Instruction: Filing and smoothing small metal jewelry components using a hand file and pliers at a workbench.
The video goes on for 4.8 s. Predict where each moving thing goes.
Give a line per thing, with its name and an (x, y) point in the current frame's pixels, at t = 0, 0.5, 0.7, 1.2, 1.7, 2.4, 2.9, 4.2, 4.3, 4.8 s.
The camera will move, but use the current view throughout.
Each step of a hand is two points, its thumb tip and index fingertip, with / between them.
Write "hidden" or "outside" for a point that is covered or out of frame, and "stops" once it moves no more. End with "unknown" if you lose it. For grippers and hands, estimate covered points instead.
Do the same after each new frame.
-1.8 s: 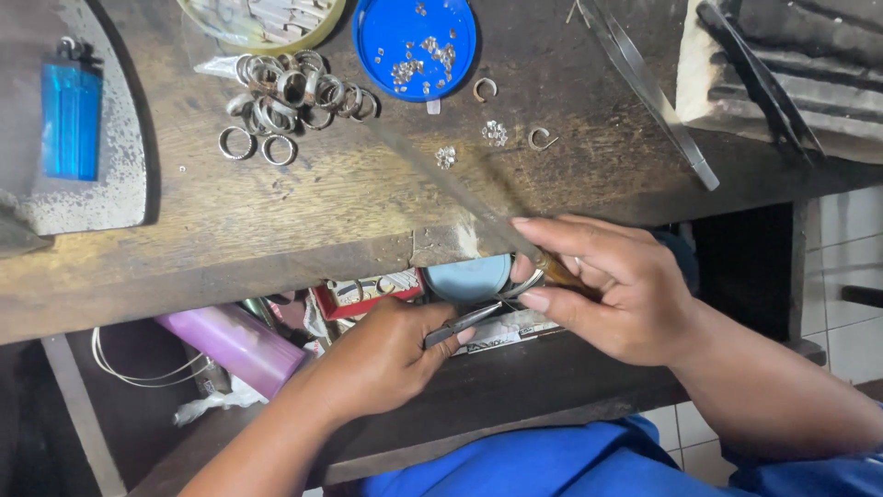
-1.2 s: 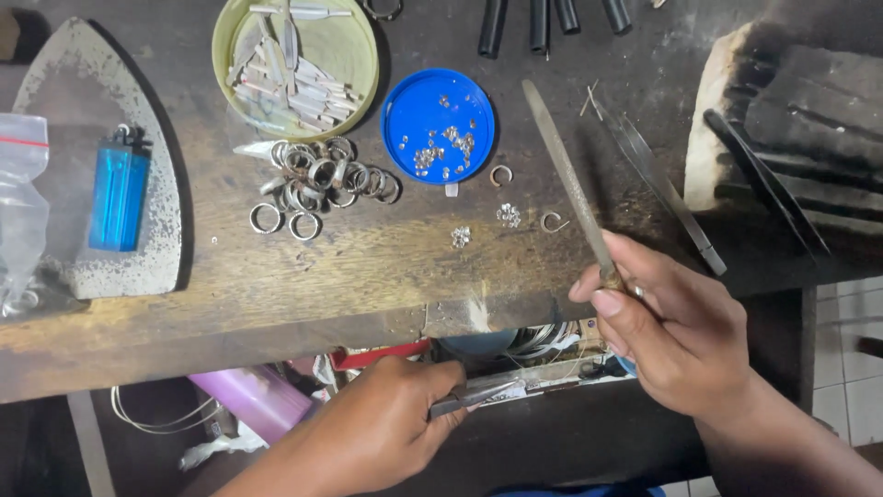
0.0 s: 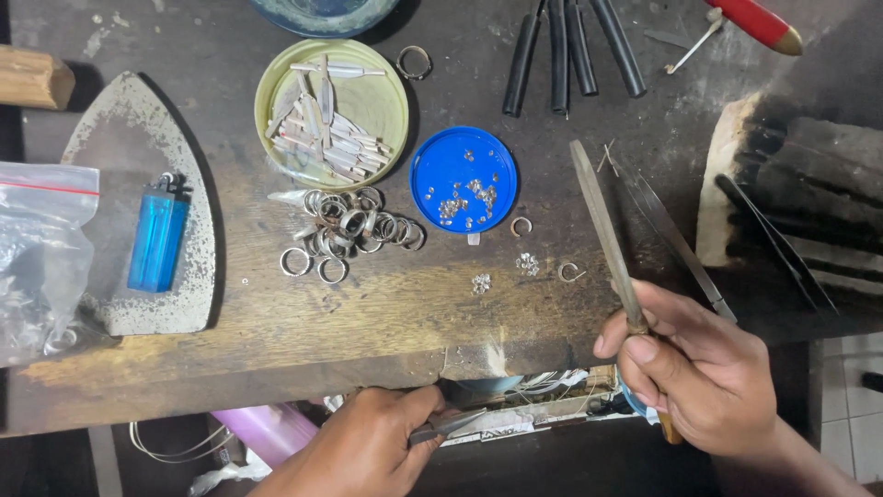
dark needle-nose pliers: (430, 431) (434, 431) (433, 429) (432, 428) (431, 431) (440, 421) stops
left hand: (433, 435)/(444, 421) (429, 440)/(440, 422) (434, 434)/(435, 426) (438, 433)/(451, 416) (436, 432)/(440, 429) (445, 430)/(437, 421) stops
right hand: (640, 351)/(642, 283) (640, 351)/(631, 284) (638, 349)/(633, 284) (637, 349)/(627, 282) (638, 354)/(624, 286) (638, 352)/(640, 288) (640, 359)/(640, 293) (641, 357)/(639, 288) (640, 356)/(642, 288) (641, 357)/(645, 293)

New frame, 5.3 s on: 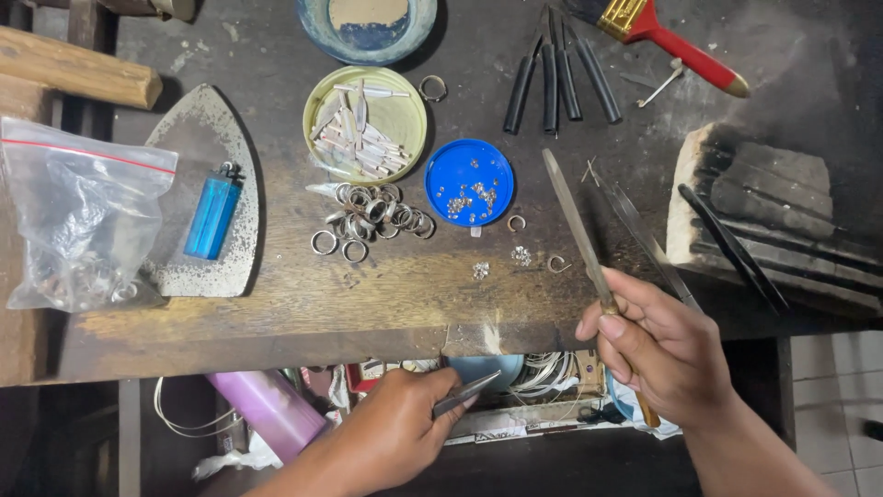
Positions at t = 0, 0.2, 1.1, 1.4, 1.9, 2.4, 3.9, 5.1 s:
hand file with wooden handle: (600, 283) (603, 282) (591, 375) (578, 433) (570, 448) (546, 421) (531, 411) (524, 369)
dark needle-nose pliers: (451, 400) (460, 410) (453, 386) (459, 389) (463, 386) (464, 386) (465, 387) (469, 421)
left hand: (463, 404)/(447, 414) (480, 413)/(455, 428) (467, 388)/(439, 415) (472, 388)/(452, 408) (475, 388)/(455, 409) (474, 390)/(459, 408) (475, 389)/(463, 405) (481, 434)/(455, 435)
right hand: (609, 329)/(610, 269) (611, 326)/(613, 266) (627, 422)/(606, 365) (598, 456)/(574, 404) (590, 473)/(569, 423) (564, 448)/(547, 400) (552, 447)/(537, 397) (531, 420)/(532, 367)

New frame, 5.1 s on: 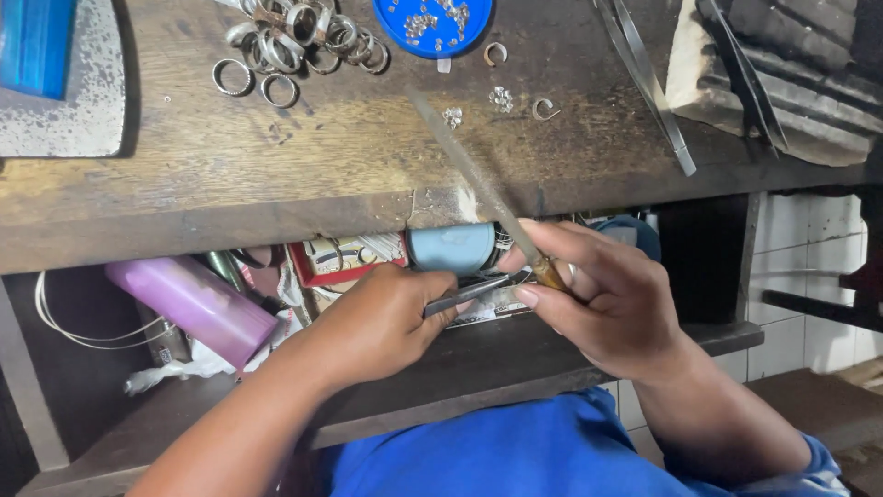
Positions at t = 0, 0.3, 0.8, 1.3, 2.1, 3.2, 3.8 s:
hand file with wooden handle: (516, 232) (515, 237) (512, 222) (509, 218) (557, 276) (524, 202) (502, 224)
dark needle-nose pliers: (448, 301) (447, 312) (446, 313) (446, 310) (432, 263) (435, 278) (440, 297)
left hand: (463, 313)/(434, 317) (473, 323)/(441, 325) (472, 323)/(445, 318) (472, 321)/(443, 319) (443, 259)/(421, 293) (457, 284)/(424, 299) (465, 307)/(443, 310)
right hand: (522, 289)/(528, 226) (514, 291)/(524, 235) (510, 301)/(521, 225) (505, 298)/(518, 218) (576, 299)/(554, 258) (547, 260)/(536, 204) (500, 278)/(512, 219)

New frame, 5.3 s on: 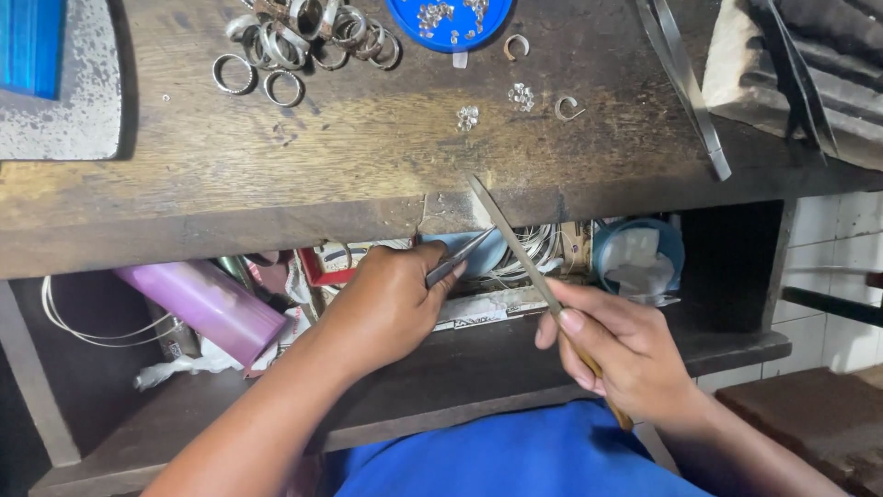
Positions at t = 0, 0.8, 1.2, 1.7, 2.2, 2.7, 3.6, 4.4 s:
hand file with wooden handle: (548, 295) (545, 271) (555, 296) (560, 297) (532, 219) (512, 243) (516, 229) (541, 217)
dark needle-nose pliers: (444, 268) (443, 268) (444, 270) (443, 269) (449, 296) (448, 310) (449, 307) (436, 276)
left hand: (458, 269)/(437, 290) (452, 271)/(433, 291) (452, 273)/(435, 291) (448, 275)/(432, 293) (469, 307)/(447, 311) (478, 321)/(446, 323) (478, 317)/(442, 322) (458, 283)/(427, 302)
right hand: (572, 322)/(547, 277) (572, 297)/(547, 253) (578, 318)/(556, 277) (586, 319)/(564, 277) (536, 285)/(545, 216) (513, 292)/(528, 236) (508, 297)/(533, 221) (543, 279)/(553, 207)

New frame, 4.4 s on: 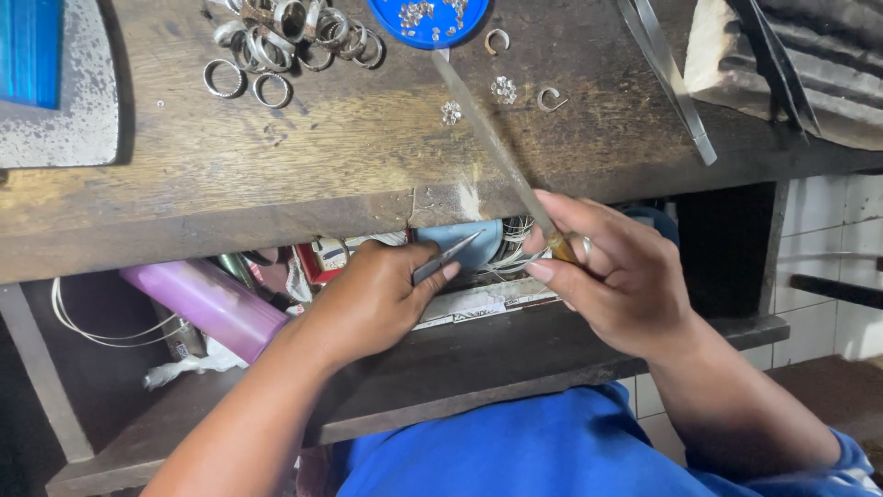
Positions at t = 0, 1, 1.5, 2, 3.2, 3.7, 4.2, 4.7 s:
hand file with wooden handle: (530, 203) (547, 280) (549, 281) (499, 217) (546, 244) (521, 265) (515, 250) (502, 221)
dark needle-nose pliers: (432, 266) (435, 260) (435, 261) (438, 285) (429, 260) (431, 261) (431, 260) (447, 293)
left hand: (453, 272)/(423, 292) (456, 262)/(443, 286) (454, 264)/(441, 287) (465, 293)/(434, 309) (453, 263)/(424, 292) (451, 251)/(428, 291) (450, 252)/(428, 289) (472, 301)/(433, 318)
right hand: (534, 264)/(540, 193) (569, 299)/(539, 264) (571, 298)/(543, 264) (508, 267)/(510, 199) (567, 284)/(550, 226) (543, 283)/(517, 250) (535, 265)/(510, 234) (510, 273)/(510, 209)

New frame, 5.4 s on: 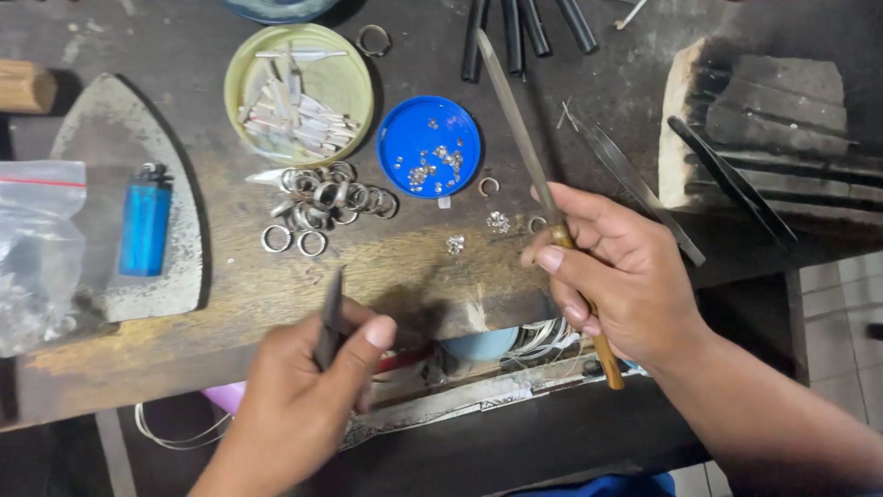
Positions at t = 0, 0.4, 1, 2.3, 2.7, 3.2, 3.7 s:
hand file with wooden handle: (548, 207) (554, 202) (453, 187) (545, 200) (550, 213) (563, 214) (590, 199)
dark needle-nose pliers: (330, 331) (291, 305) (278, 325) (300, 338) (305, 331) stops
left hand: (384, 329)/(380, 353) (358, 300)/(363, 325) (346, 317)/(344, 352) (364, 327)/(367, 347) (369, 328)/(368, 346) stops
right hand: (545, 256)/(535, 191) (547, 252)/(541, 184) (462, 237)/(461, 169) (545, 265)/(550, 190) (552, 266)/(552, 188) (559, 262)/(552, 187) (611, 250)/(610, 186)

